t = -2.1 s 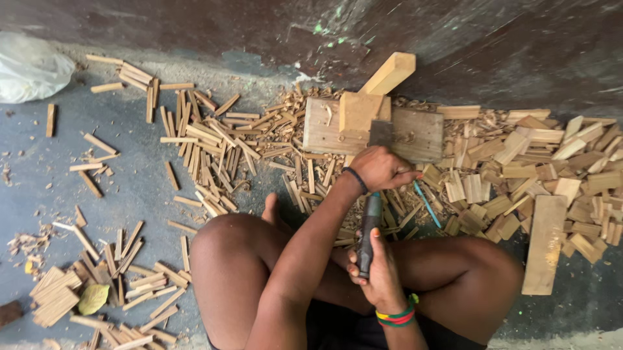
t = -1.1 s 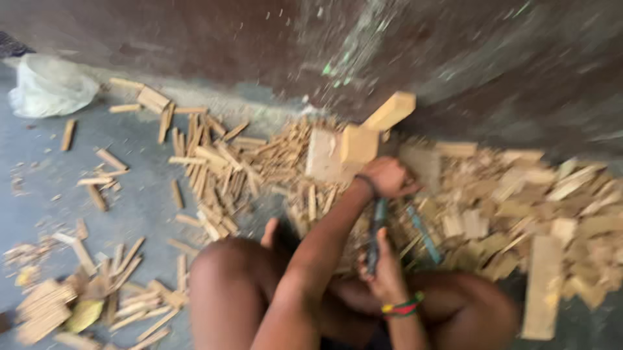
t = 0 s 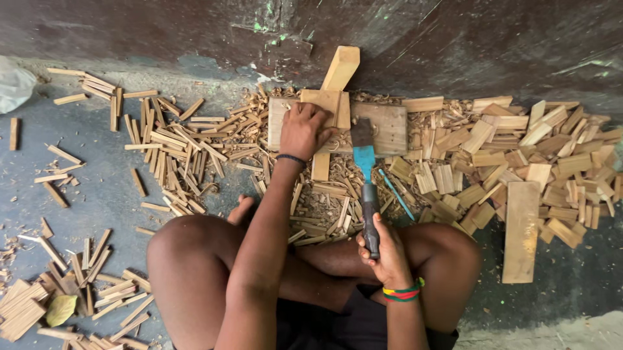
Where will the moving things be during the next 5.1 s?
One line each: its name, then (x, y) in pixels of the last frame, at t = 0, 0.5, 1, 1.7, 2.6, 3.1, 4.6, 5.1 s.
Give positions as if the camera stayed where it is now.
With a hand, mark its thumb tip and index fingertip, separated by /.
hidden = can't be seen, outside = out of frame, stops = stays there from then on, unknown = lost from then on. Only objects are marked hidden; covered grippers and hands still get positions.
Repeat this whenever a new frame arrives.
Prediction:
wide chisel with blue blade and dark handle: (368, 187) (382, 181) (358, 184) (348, 177) (410, 179) (404, 190) (352, 196) (346, 182)
thin wooden stick: (339, 109) (334, 99) (334, 99) hidden (351, 110) (351, 106) (331, 110) (331, 110)
left hand: (336, 132)/(329, 116) (389, 155)/(375, 112) (395, 173)/(373, 171) (383, 151)/(369, 160) (351, 132)/(342, 116) (349, 134)/(346, 119) (383, 178)/(371, 174) (380, 158)/(372, 157)
right hand: (380, 216)/(363, 221) (394, 216)/(371, 220) (373, 212)/(350, 217) (358, 204)/(341, 212) (416, 215)/(393, 216) (409, 227)/(390, 227) (359, 233)/(345, 240) (351, 205)/(339, 216)

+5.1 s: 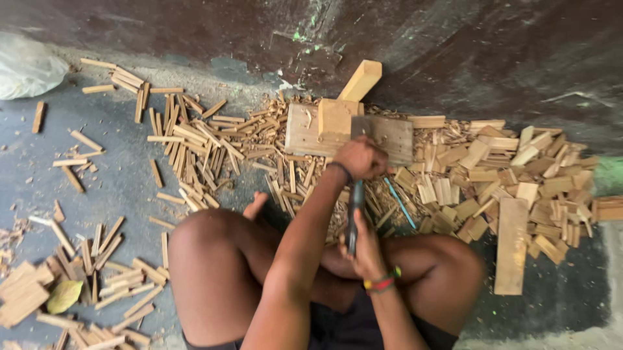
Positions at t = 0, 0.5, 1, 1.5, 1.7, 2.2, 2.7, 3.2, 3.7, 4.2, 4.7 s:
wide chisel with blue blade and dark handle: (357, 187) (377, 186) (365, 192) (369, 178) (372, 173) (381, 180) (427, 197) (423, 198) (419, 197) (442, 206) (379, 242)
thin wooden stick: (356, 115) (356, 115) (356, 115) hidden hidden hidden hidden hidden hidden (374, 132) (356, 157)
left hand: (389, 166)/(381, 165) (407, 165)/(397, 159) (394, 176)/(378, 173) (398, 153)/(382, 152) (400, 150)/(387, 147) (395, 157)/(388, 152) (356, 149)/(350, 140) (371, 112)/(370, 104) (359, 115)/(360, 109) (353, 142)/(348, 139) (348, 165)/(347, 162)
right hand: (362, 207)/(349, 218) (387, 214)/(366, 217) (374, 224)/(353, 232) (379, 201)/(359, 214) (378, 200)/(360, 213) (388, 208)/(366, 217) (415, 231)/(402, 230) (412, 229)/(398, 229) (409, 225)/(394, 226) (421, 243)/(409, 236) (374, 301)/(364, 286)

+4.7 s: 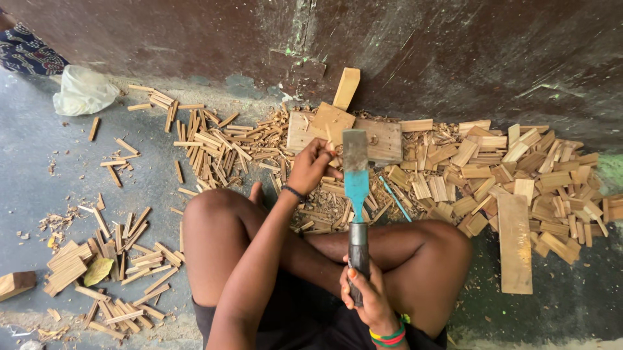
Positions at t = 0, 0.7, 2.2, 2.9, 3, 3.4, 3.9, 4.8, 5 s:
wide chisel with blue blade and dark handle: (358, 219) (370, 238) (408, 210) (401, 209) (399, 216) (393, 207) stops
thin wooden stick: (329, 136) (348, 158) hidden hidden hidden hidden hidden hidden hidden
left hand: (331, 152)/(332, 151) (336, 167)/(338, 167) (151, 230)/(154, 231) (174, 281)/(166, 289) (177, 282)/(169, 290) (179, 291)/(166, 300) (202, 204)/(193, 203) (289, 180)/(288, 178) (289, 166)/(290, 162)
right hand: (353, 271)/(346, 261) (361, 286)/(357, 279) (393, 241)/(385, 241) (391, 243)/(381, 243) (391, 241)/(382, 242) (382, 237)/(376, 238) (383, 238)/(377, 238) (385, 239)/(377, 238) (380, 238)/(373, 237)

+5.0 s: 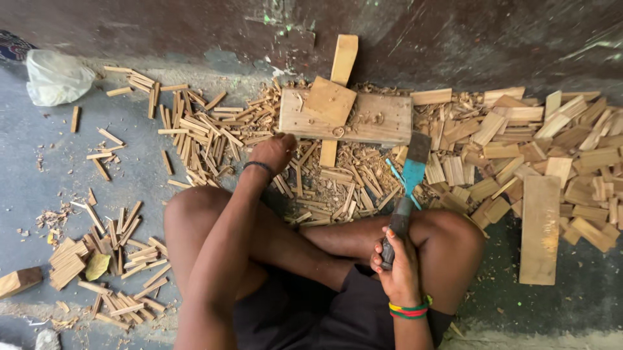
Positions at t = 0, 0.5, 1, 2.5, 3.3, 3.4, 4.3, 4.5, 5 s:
wide chisel with blue blade and dark handle: (406, 197) (409, 197) (406, 192) (404, 185) (396, 191) (396, 192) (401, 192) stops
square wooden block: (330, 101) (330, 101) (330, 101) (330, 101) (330, 101) (330, 101) (337, 94) stops
thin wooden stick: hidden hidden hidden hidden hidden hidden (352, 120) (357, 117) (336, 126)
left hand: (290, 150)/(291, 145) (301, 153)/(301, 152) (313, 156)/(309, 149) (334, 185)/(338, 181) (356, 164)/(361, 160) (359, 164)/(360, 159) (351, 123)/(346, 121) (357, 120)/(349, 118) (335, 133)/(323, 128)
right hand: (392, 233)/(385, 230) (390, 231)/(389, 233) (389, 227)/(385, 225) (386, 222)/(383, 223) (382, 226)/(376, 223) (382, 227)/(376, 224) (387, 226)/(381, 224) stops

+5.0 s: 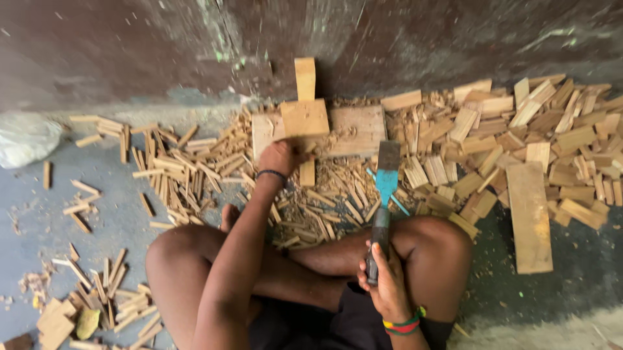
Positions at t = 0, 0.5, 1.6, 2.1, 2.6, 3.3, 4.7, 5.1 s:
thin wooden stick: (310, 148) (300, 146) (307, 122) (308, 114) (309, 107) (312, 107) (310, 105) (314, 155)
left hand: (310, 155)/(298, 151) (303, 153)/(292, 154) (303, 130)/(297, 131) (278, 113)/(267, 119) (317, 116)/(309, 123) (322, 113)/(303, 125) (316, 142)/(315, 108) (319, 153)/(305, 159)
right hand: (378, 246)/(368, 243) (375, 247)/(367, 245) (378, 248)/(368, 245) (377, 245)/(365, 241) (370, 252)/(369, 247) (360, 256)/(365, 248) (364, 246)/(364, 241) (370, 250)/(368, 245)

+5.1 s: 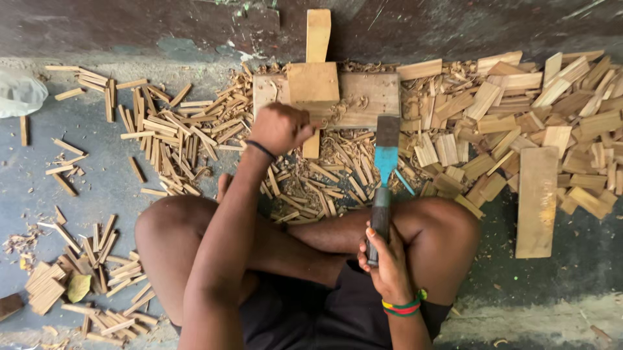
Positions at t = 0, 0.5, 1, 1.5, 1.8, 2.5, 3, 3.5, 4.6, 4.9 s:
thin wooden stick: hidden hidden hidden hidden (308, 108) (310, 95) (312, 84) (318, 67) stops
left hand: (323, 123)/(306, 128) (330, 162)/(338, 157) (315, 156)/(319, 158) (342, 155)/(350, 150) (320, 136)/(326, 128) (331, 146)/(332, 141) (312, 97)/(305, 99) (323, 85)/(316, 83) (317, 102)/(317, 83) (317, 99)/(319, 78)

